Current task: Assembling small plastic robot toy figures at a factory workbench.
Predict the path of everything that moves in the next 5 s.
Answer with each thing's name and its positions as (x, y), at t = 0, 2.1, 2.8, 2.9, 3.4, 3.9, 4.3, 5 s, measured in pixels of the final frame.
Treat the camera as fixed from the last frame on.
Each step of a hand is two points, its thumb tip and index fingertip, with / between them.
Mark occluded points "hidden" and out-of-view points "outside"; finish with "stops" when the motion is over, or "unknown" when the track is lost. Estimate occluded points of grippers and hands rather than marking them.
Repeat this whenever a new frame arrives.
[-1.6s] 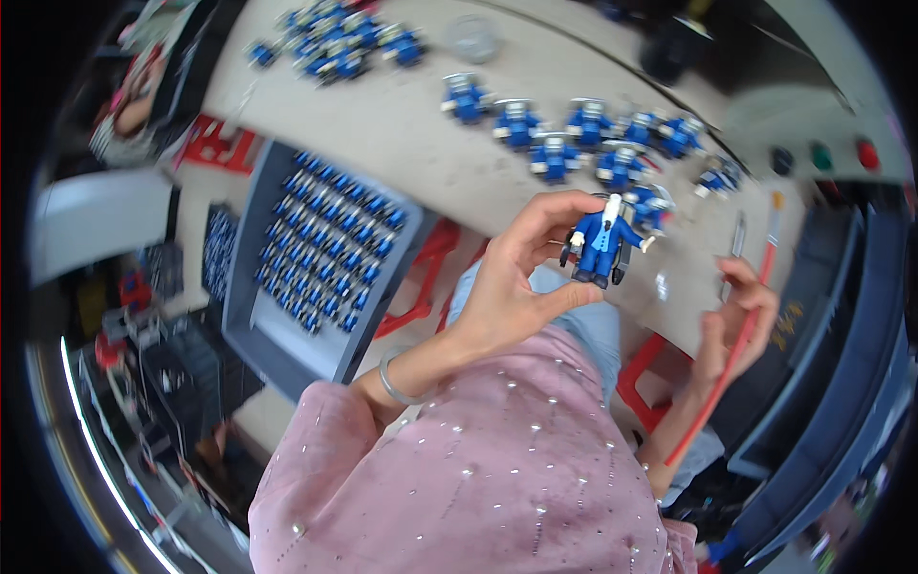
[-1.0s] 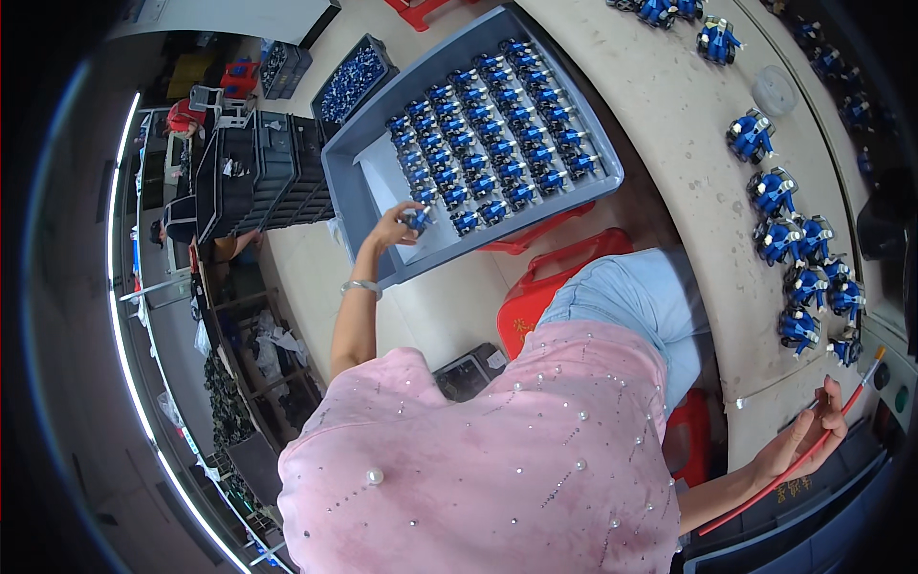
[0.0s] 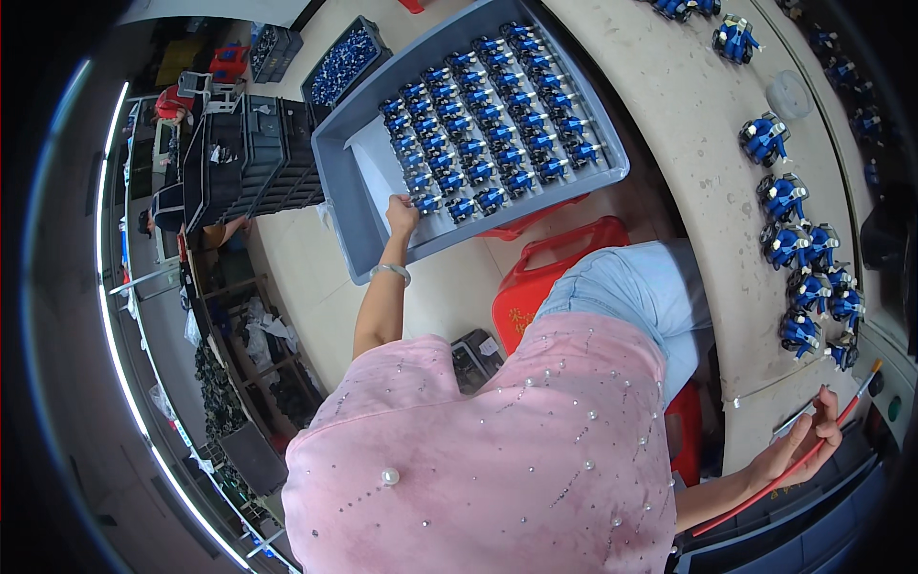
red-handled paintbrush: (803, 462) (794, 514) (807, 522) (807, 525) (812, 529) (794, 484) (777, 468) (778, 464)
blue wheelchair toy figure: (842, 352) (775, 352) (756, 367) (754, 366) (758, 367) (758, 369) (756, 371) (755, 382)
left hand: (412, 208)/(405, 200) (784, 388)/(803, 361) (757, 410)/(784, 359) (754, 412)/(782, 360) (767, 411)/(778, 369) (766, 415)/(777, 372) (755, 417)/(778, 369) (775, 410)/(793, 376)
right hand: (808, 417)/(815, 422) (809, 480)/(816, 438) (803, 499)/(800, 454) (803, 497)/(799, 453) (811, 486)/(800, 453) (806, 437)/(813, 428) (783, 411)/(796, 407) (786, 413)/(796, 409)

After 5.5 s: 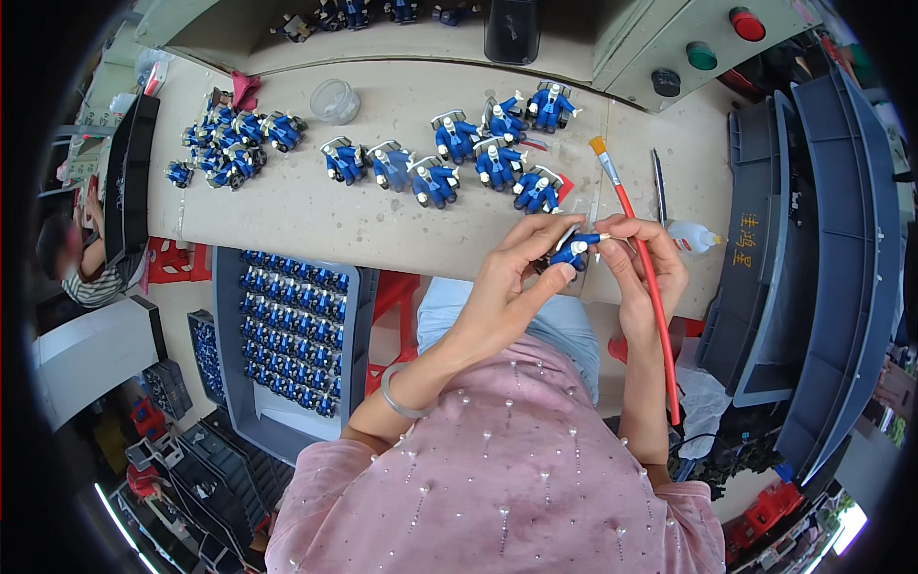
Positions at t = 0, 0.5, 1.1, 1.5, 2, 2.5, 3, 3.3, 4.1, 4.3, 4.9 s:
red-handled paintbrush: (651, 280) (715, 331) (762, 295) (611, 234) (609, 191) stops
blue wheelchair toy figure: (571, 253) (555, 236) (553, 238) (554, 244) (525, 221) (436, 197) (425, 178) (426, 177) (430, 183) (447, 184) (462, 190)
small piece of yellow tape: hidden hidden hidden hidden hidden hidden outside (547, 5) (521, 83) (475, 180) (488, 186)
left hand: (573, 269)/(580, 220) (565, 264)/(561, 211) (554, 262)/(549, 206) (557, 270)/(563, 213) (527, 256)/(527, 195) (442, 215)/(429, 158) (444, 203)/(414, 151) (445, 198)/(412, 151) (435, 193)/(439, 162) (460, 201)/(440, 158) (484, 220)/(445, 160)
right hand: (606, 242)/(611, 229) (686, 321)/(671, 275) (645, 276)/(644, 284) (606, 261)/(622, 279) (608, 178)/(617, 175) outside outside (543, 11)/(568, 7) (517, 83)/(539, 45) (471, 174)/(482, 110) (485, 197)/(490, 151)

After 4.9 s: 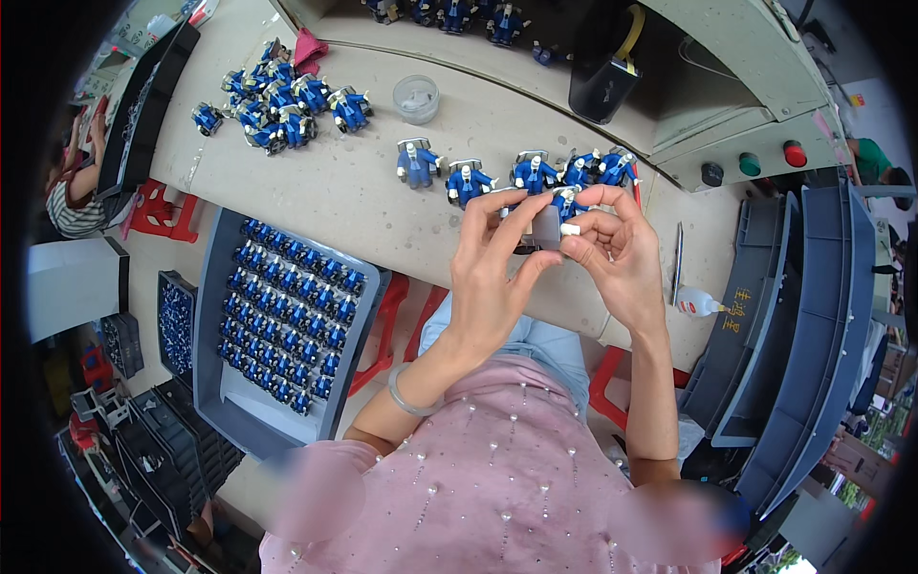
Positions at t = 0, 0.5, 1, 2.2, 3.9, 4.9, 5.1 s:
red-handled paintbrush: (640, 237) (640, 237) (640, 237) (640, 237) (640, 237) (640, 256) (668, 266)
blue wheelchair toy figure: (548, 228) (576, 246) (586, 263) hidden hidden hidden hidden
blue wheelchair toy figure: (591, 239) (591, 239) (591, 239) (591, 239) (591, 239) (599, 265) (588, 277)
small piece of yellow tape: (569, 230) (574, 255) hidden hidden hidden hidden hidden
left hand: (558, 258)/(548, 198) (581, 282)/(573, 216) (572, 261)/(592, 235) (216, 541)/outside (545, 277)/(559, 217) (603, 274)/(603, 243) (598, 284)/(600, 254)
right hand: (565, 239)/(579, 200) (567, 255)/(590, 219) (590, 288)/(606, 256) (776, 315)/(765, 316) (752, 276)/(751, 272) (641, 297)/(647, 283) (655, 323)/(659, 311)

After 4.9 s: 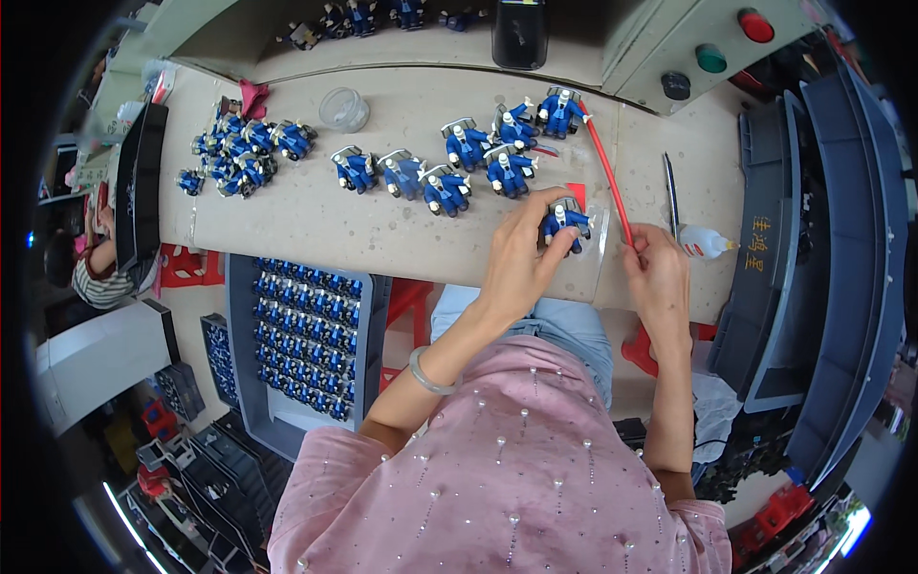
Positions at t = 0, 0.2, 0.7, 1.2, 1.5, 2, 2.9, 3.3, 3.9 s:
red-handled paintbrush: (618, 204) (646, 209) (734, 283) (729, 264) (725, 283) (734, 285) (668, 290) (651, 290) (648, 289)
blue wheelchair toy figure: (565, 225) (549, 241) (547, 256) (553, 266) (553, 263) stops
left hand: (573, 233)/(564, 200) (564, 247)/(561, 212) (575, 291)/(557, 212) (587, 317)/(571, 224) (585, 304)/(568, 219) (588, 305)/(569, 221) (552, 277)/(569, 224) (578, 287)/(564, 223) (587, 299)/(553, 223)
right hand: (633, 250)/(638, 232) (648, 278)/(651, 263) (660, 256)/(675, 241) (656, 258)/(671, 245) (634, 274)/(651, 255) (625, 260)/(633, 247) (638, 247)/(634, 231) (606, 254)/(611, 244) (602, 250)/(608, 238)

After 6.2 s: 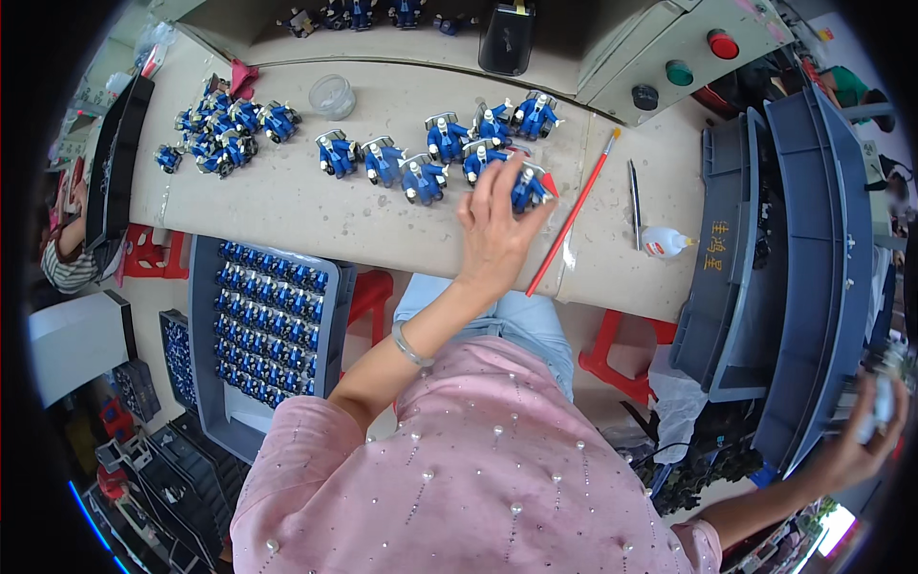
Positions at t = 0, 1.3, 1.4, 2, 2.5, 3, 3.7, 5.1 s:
red-handled paintbrush: (575, 211) (575, 211) (575, 211) (575, 211) (565, 204) (605, 231) (707, 240) (614, 253)
blue wheelchair toy figure: (528, 188) (510, 181) stops
blue wheelchair toy figure: (882, 373) (538, 251) (537, 251) (478, 229) (468, 230) (444, 222) (479, 229) (504, 232)
blue wheelchair toy figure: (861, 410) (558, 291) (556, 291) (606, 198) stops
left hand: (524, 219)/(549, 204) (524, 281)/(533, 213) (524, 282)/(532, 213) (488, 263)/(479, 194) (487, 268)/(462, 202) (430, 238)/(452, 208) (503, 264)/(478, 202) (519, 263)/(500, 198)
right hand: (867, 395)/(887, 378) (531, 275)/(537, 216) (531, 275)/(536, 216) (604, 188)/(623, 164) (569, 199)/(558, 170) (604, 189)/(601, 175) (661, 225)/(679, 200) (537, 271)/(572, 228)

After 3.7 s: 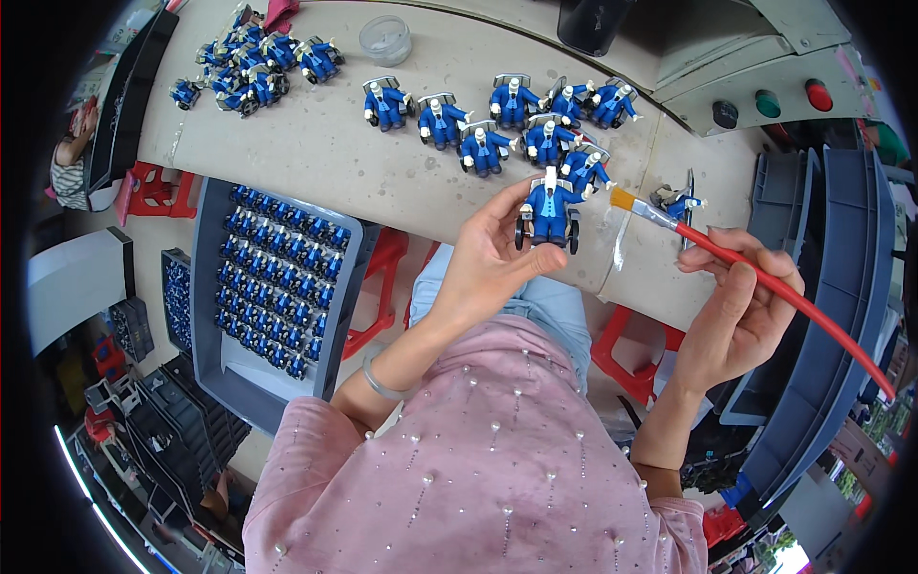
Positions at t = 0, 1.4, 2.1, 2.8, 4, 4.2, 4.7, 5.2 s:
red-handled paintbrush: (763, 277) (668, 263) (659, 268) (657, 275) (740, 315) (754, 312) (692, 268) (669, 266)
blue wheelchair toy figure: (548, 214) (578, 225) (594, 236) (604, 233) (577, 245) (577, 243) (588, 226) (591, 228)
left hand: (573, 259)/(547, 183) (594, 263)/(574, 184) (620, 283)/(591, 200) (625, 284)/(598, 194) (580, 268)/(591, 206) (578, 268)/(588, 206) (594, 269)/(583, 190) (599, 273)/(586, 193)
right hand: (745, 263)/(766, 243) (609, 275)/(649, 236) (588, 288)/(651, 257) (599, 287)/(659, 253) (728, 311)/(692, 279) (748, 309)/(711, 278) (664, 245)/(668, 225) (630, 242)/(640, 225)

